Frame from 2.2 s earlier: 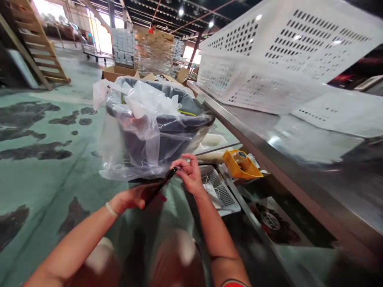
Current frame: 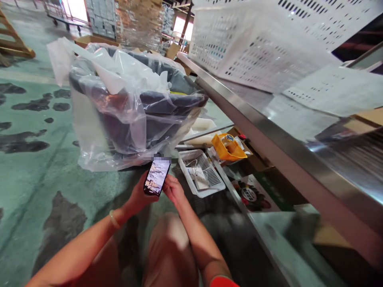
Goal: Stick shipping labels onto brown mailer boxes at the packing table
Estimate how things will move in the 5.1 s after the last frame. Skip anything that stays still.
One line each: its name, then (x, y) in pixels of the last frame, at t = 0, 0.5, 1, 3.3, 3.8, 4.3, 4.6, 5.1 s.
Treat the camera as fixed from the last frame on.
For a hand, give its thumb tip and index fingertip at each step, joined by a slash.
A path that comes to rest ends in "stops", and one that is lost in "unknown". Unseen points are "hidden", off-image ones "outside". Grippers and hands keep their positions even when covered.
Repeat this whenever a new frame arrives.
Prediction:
black smartphone: (157, 176) (159, 177) (168, 179) hidden hidden hidden hidden hidden
left hand: (157, 197)/(151, 172) (162, 196)/(156, 173) (169, 197)/(164, 177) unknown
right hand: (161, 178)/(159, 174) (162, 182)/(160, 176) (171, 185)/(168, 179) (163, 144)/(162, 148) unknown

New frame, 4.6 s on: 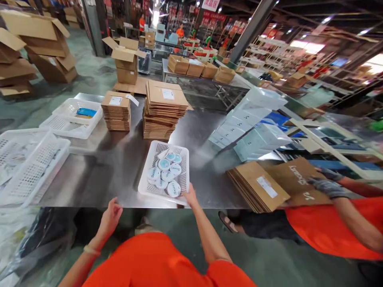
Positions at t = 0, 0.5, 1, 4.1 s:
white basket of blue-lidded tubs: (166, 171) (120, 176) (109, 163) hidden
white basket of grey-lidded tubs: (21, 165) (21, 165) (21, 165) (87, 140)
left hand: (121, 208)/(118, 201) (125, 160)/(125, 156) (111, 158)/(114, 146) (15, 157)/(5, 156)
right hand: (181, 193)/(183, 184) (142, 189)/(144, 182) (125, 174)/(133, 168) (95, 154)/(106, 150)

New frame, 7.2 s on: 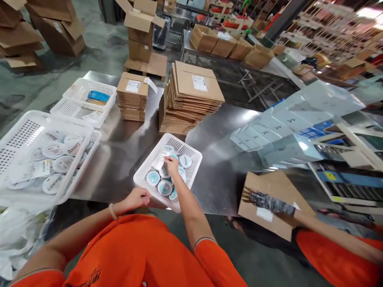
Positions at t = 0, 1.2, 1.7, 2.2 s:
printed paper slips: (160, 160) (64, 152) (92, 134) (170, 251)
left hand: (149, 199)/(147, 194) (61, 156)/(69, 155) (84, 135)/(90, 134) unknown
right hand: (162, 156)/(163, 159) (92, 79)/(93, 83) (98, 132)/(107, 132) (197, 260)/(201, 258)

